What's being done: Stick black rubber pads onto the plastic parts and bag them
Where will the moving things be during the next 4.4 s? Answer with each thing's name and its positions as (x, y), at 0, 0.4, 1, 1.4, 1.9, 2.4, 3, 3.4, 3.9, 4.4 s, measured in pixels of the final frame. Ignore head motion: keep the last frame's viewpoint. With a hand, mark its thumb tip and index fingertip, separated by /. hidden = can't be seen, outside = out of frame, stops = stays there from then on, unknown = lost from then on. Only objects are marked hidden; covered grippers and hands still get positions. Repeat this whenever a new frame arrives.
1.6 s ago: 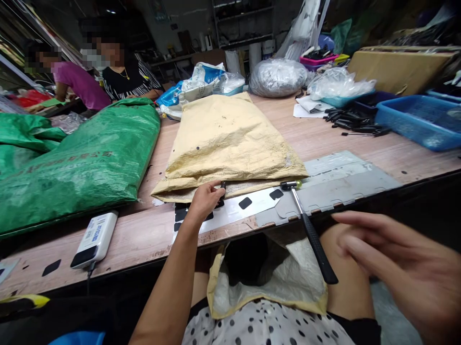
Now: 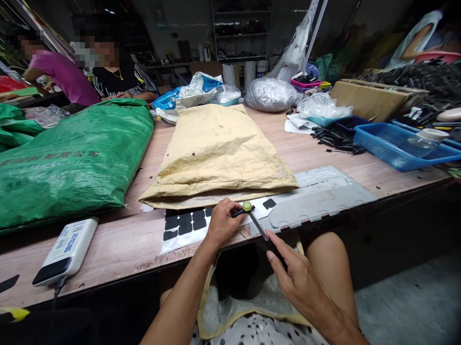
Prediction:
small mallet with yellow tip and black handle: (262, 233) (269, 231) (289, 223) stops
black plastic part: hidden hidden hidden hidden hidden hidden hidden hidden (226, 186) (239, 215)
left hand: (243, 214)/(244, 211) (244, 214)/(244, 210) (240, 204)/(238, 218) (240, 203)/(239, 218) (241, 204)/(239, 219) (258, 274)/(253, 282) (238, 201)/(238, 206) (221, 180)/(224, 177) (227, 191)/(225, 187) (241, 219)/(240, 213)
right hand: (273, 254)/(266, 231) (277, 253)/(271, 230) (298, 242)/(293, 221) (297, 242)/(292, 221) (297, 243)/(291, 221) (297, 242)/(291, 221) (297, 242)/(291, 222) (296, 242)/(291, 222) stops

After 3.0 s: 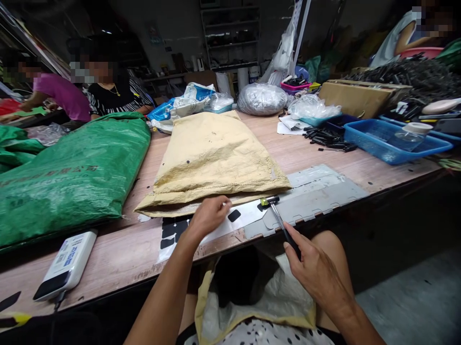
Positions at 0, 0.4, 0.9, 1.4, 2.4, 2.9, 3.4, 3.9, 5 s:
small mallet with yellow tip and black handle: (281, 224) (281, 222) (281, 222) (281, 223) (254, 235) (268, 229) (278, 225) stops
black plastic part: hidden hidden (221, 191) (233, 219) (232, 219) (233, 218) (236, 215) (239, 223) hidden
left hand: (231, 205)/(232, 210) (215, 185)/(219, 183) (222, 196)/(220, 192) (236, 223)/(235, 217) (234, 221)/(235, 219) (235, 221)/(234, 218) (231, 213)/(233, 220) (236, 223)/(237, 229) (221, 186)/(223, 180)
right hand: (290, 242)/(285, 222) (290, 243)/(285, 222) (290, 242)/(285, 222) (287, 243)/(285, 222) (268, 258)/(257, 234) (278, 252)/(270, 228) (290, 245)/(282, 223) stops

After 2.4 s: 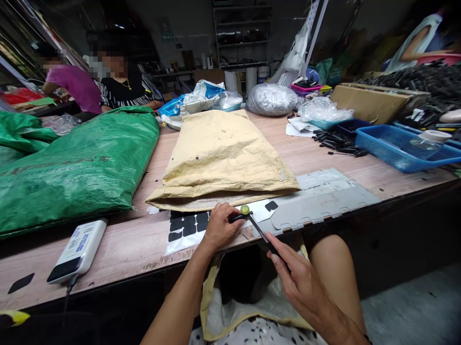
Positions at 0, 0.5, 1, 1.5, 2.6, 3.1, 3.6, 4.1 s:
small mallet with yellow tip and black handle: (262, 234) (276, 229) (286, 225) (286, 226) (286, 225) (285, 224) (286, 225) (278, 228)
black plastic part: (239, 217) (241, 216) (243, 213) (247, 221) hidden hidden hidden hidden
left hand: (242, 219)/(242, 218) (242, 219)/(242, 217) (239, 211)/(241, 218) (245, 221)/(245, 227) (229, 183)/(231, 178) (230, 191)/(231, 186) (241, 218)/(242, 211) (241, 218)/(240, 213)
right hand: (276, 258)/(265, 233) (286, 252)/(278, 228) (298, 246)/(290, 224) (297, 247)/(289, 225) (297, 247)/(289, 225) (298, 246)/(290, 224) (296, 247)/(290, 225) (286, 253)/(282, 229)

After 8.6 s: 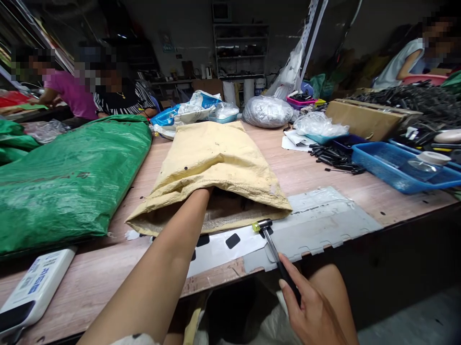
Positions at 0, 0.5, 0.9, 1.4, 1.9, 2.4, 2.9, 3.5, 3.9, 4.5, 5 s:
small mallet with yellow tip and black handle: (274, 251) (275, 254) (275, 253) (274, 252) (275, 253) (277, 252) (279, 265) (248, 281) (256, 281) (283, 257) (282, 257)
black plastic part: hidden hidden hidden hidden (209, 239) (234, 249) (236, 247) (235, 249) (232, 250) (230, 240) (231, 242)
right hand: (285, 282)/(280, 255) (288, 282)/(281, 255) (288, 282)/(281, 255) (287, 282)/(281, 255) (286, 282)/(281, 255) (285, 281)/(282, 255) (286, 308)/(285, 267) (263, 320)/(255, 279) (269, 317)/(263, 277) (291, 286)/(287, 259) (291, 287)/(287, 257)

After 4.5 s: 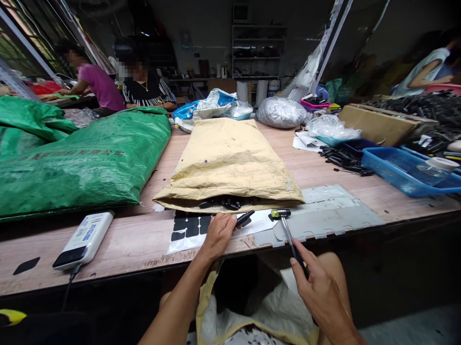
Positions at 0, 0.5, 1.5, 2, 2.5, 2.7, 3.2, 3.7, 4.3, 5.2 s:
small mallet with yellow tip and black handle: (289, 236) (289, 237) (288, 235) (288, 235) (288, 235) (289, 235) (288, 235) (266, 248) (274, 239) (286, 236)
black plastic part: hidden hidden hidden hidden (246, 203) (246, 219) (243, 223) (241, 223) (242, 222) (246, 221)
left hand: (235, 215)/(240, 230) (235, 215)/(239, 232) (251, 301)/(254, 291) (230, 198)/(241, 196) (246, 209)/(248, 204) (247, 224)/(247, 220) (244, 227)/(244, 222) (242, 226)/(245, 223) (242, 226)/(245, 223) (241, 218)/(238, 231)
right hand: (295, 258)/(293, 239) (294, 259)/(292, 238) (295, 260)/(292, 238) (297, 260)/(293, 237) (296, 260)/(293, 237) (296, 260)/(293, 238) (293, 259)/(293, 238) (277, 272)/(270, 245) (281, 266)/(276, 239) (296, 257)/(291, 237)

